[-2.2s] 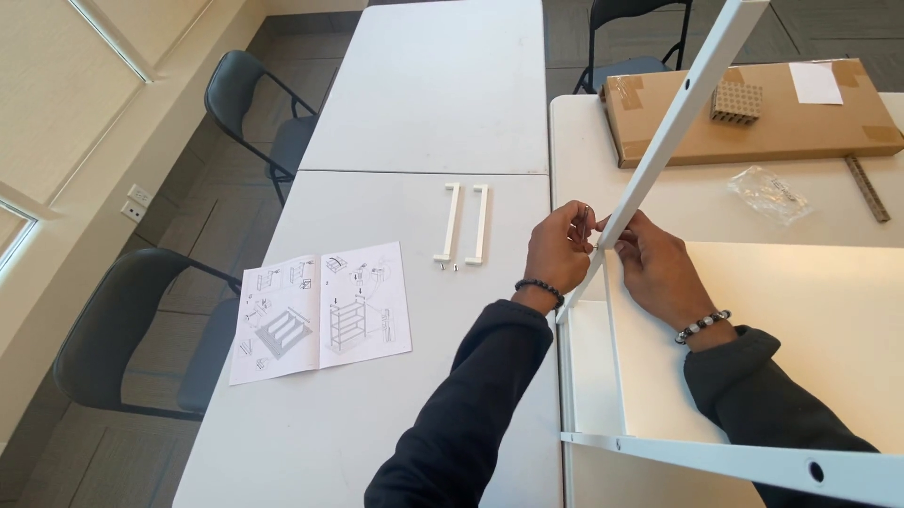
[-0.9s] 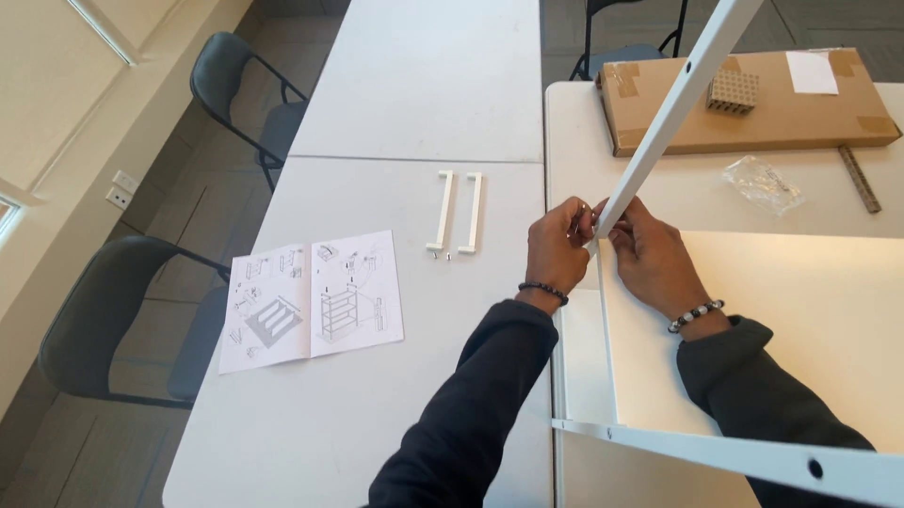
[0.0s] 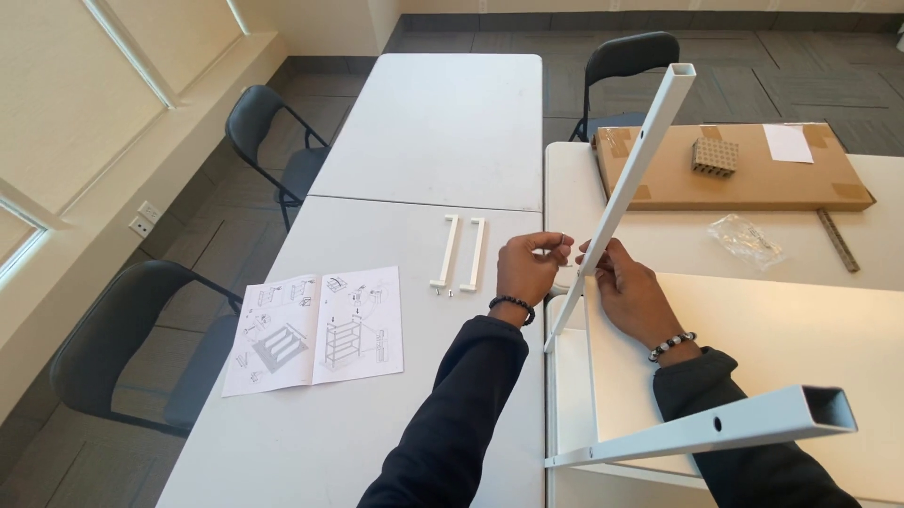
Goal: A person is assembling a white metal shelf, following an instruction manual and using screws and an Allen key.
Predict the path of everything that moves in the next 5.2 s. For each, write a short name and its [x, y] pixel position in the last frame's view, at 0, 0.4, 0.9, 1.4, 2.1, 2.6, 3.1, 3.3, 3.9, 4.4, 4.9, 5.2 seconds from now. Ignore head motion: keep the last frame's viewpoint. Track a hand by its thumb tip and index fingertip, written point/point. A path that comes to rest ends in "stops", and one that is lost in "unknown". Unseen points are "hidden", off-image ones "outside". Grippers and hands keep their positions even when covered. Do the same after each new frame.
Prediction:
small metal Allen key: [564, 254] [568, 253] [571, 247] [568, 249] [570, 255] [562, 254] [548, 229] [556, 272] [478, 501] [433, 462] [424, 403] [425, 414]
left hand: [559, 253]/[570, 241] [569, 259]/[572, 244] [570, 259]/[575, 242] [568, 266]/[571, 256] [577, 269]/[572, 261] [575, 264]/[574, 257] [545, 246]/[555, 230] [560, 276]/[556, 260] [497, 506]/[485, 504] [426, 480]/[431, 467] [409, 443]/[416, 439] [408, 440]/[417, 438]
right hand: [600, 271]/[585, 249] [599, 271]/[586, 250] [598, 270]/[586, 250] [597, 272]/[596, 250] [596, 269]/[586, 249] [611, 269]/[615, 246] [598, 327]/[597, 294] [601, 332]/[596, 300] outside/[501, 496] [437, 468]/[430, 457] [418, 415]/[432, 408] [423, 424]/[437, 418]

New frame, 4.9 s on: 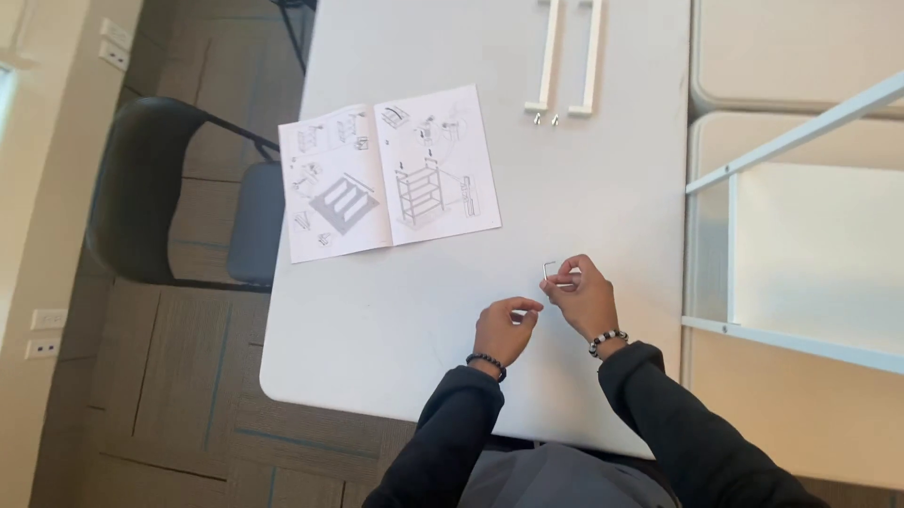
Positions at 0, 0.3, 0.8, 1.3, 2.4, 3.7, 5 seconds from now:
left hand: [535, 318]/[541, 313] [530, 313]/[539, 310] [538, 294]/[540, 289] [702, 350]/[694, 360] outside outside outside
right hand: [546, 289]/[560, 279] [541, 293]/[558, 287] [559, 288]/[571, 284] [718, 399]/[717, 368] outside outside outside

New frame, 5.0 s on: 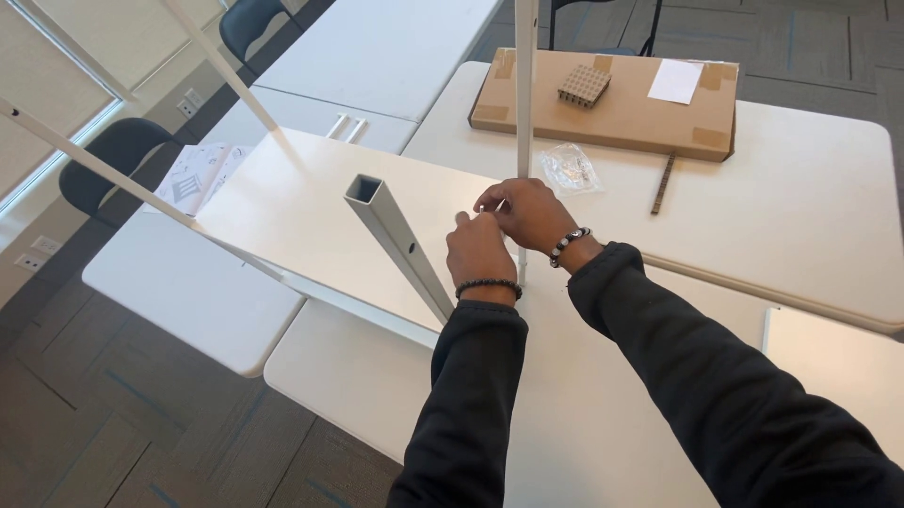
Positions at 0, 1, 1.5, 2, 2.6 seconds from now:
small metal screw: hidden [476, 242] [456, 250] [436, 257] hidden
left hand: [488, 256]/[491, 241] [480, 246]/[477, 231] [431, 269]/[421, 249] [649, 447]/[645, 428] [783, 484]/[738, 436]
right hand: [489, 216]/[479, 210] [496, 234]/[496, 225] [482, 240]/[482, 226] [651, 384]/[643, 382] outside

